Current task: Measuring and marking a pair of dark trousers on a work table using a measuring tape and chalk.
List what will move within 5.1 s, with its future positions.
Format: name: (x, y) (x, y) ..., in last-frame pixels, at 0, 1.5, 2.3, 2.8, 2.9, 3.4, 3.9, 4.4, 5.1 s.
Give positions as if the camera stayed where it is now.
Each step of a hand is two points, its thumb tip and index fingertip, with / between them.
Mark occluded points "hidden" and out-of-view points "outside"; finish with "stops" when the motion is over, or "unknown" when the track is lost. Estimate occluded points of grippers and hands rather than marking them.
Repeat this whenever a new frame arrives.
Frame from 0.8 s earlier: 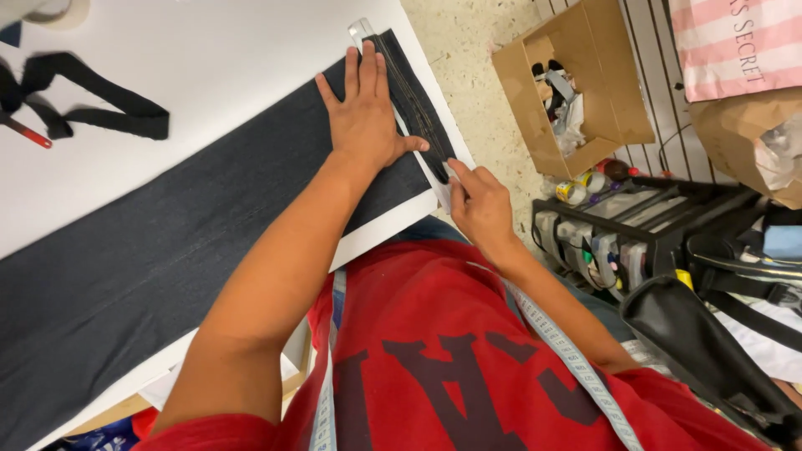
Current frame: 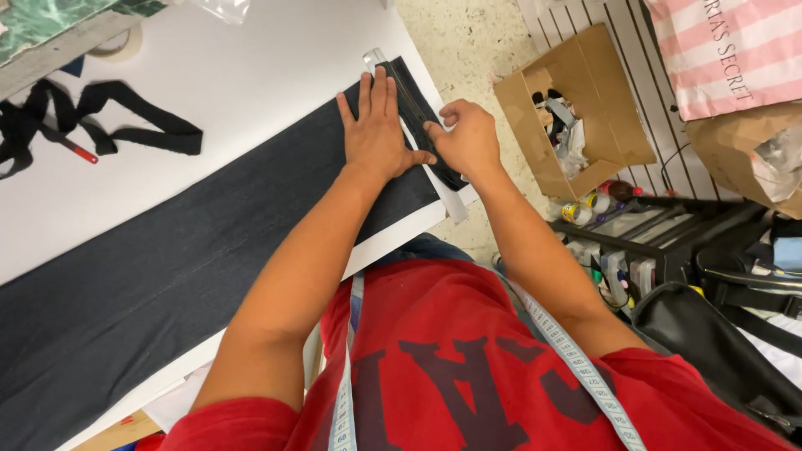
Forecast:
white tailor's chalk: hidden hidden hidden hidden hidden (417, 58) (412, 85) (396, 53) (493, 142)
dark trousers: (219, 257) (216, 253) (200, 255) (207, 262) (208, 257) (209, 256) (210, 249) stops
left hand: (435, 159)/(389, 78) (434, 161)/(396, 69) (430, 145)/(400, 86) (432, 142)/(387, 79) (432, 140)/(387, 79) (433, 139)/(387, 81) (430, 140)/(389, 80) (431, 140)/(391, 81) (437, 163)/(394, 84)
right hand: (429, 125)/(442, 115) (428, 134)/(407, 115) (425, 130)/(408, 115) (406, 12)/(400, 22) (402, 7)/(394, 4) (410, 63)/(411, 45) (412, 92)/(408, 74) (397, 56)/(385, 44) (492, 124)/(490, 128)

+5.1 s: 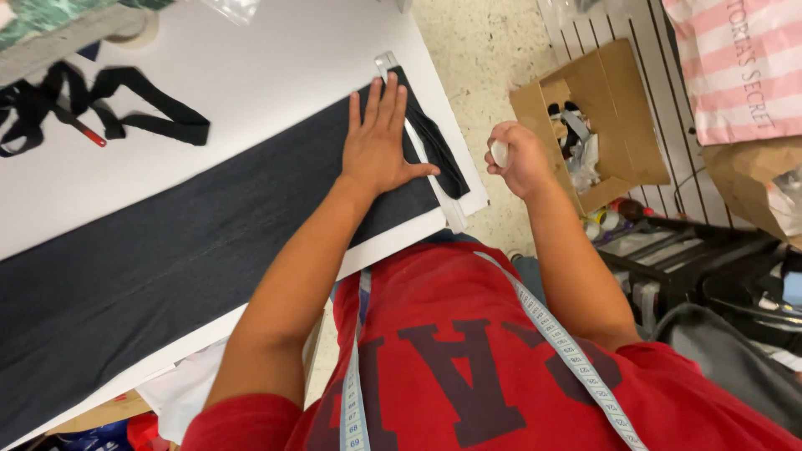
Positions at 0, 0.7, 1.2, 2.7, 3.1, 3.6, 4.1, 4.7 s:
white tailor's chalk: (499, 153) (469, 147) (447, 143) hidden (471, 140) (465, 172) (466, 180) (535, 167)
dark trousers: (211, 238) (213, 247) (217, 238) (228, 226) (222, 232) (230, 219) (223, 221) (210, 235)
left hand: (440, 171)/(402, 88) (441, 186)/(409, 110) (440, 188)/(410, 115) (473, 196)/(448, 110) (446, 190)/(431, 139) (454, 186)/(429, 142) (453, 186)/(428, 140) (447, 166)/(422, 119)
right hand: (499, 135)/(496, 138) (470, 158)/(477, 161) (468, 155)/(432, 123) (442, 171)/(450, 151) (446, 147)/(465, 135) (461, 177)/(460, 156) (466, 187)/(460, 170) (538, 169)/(543, 154)

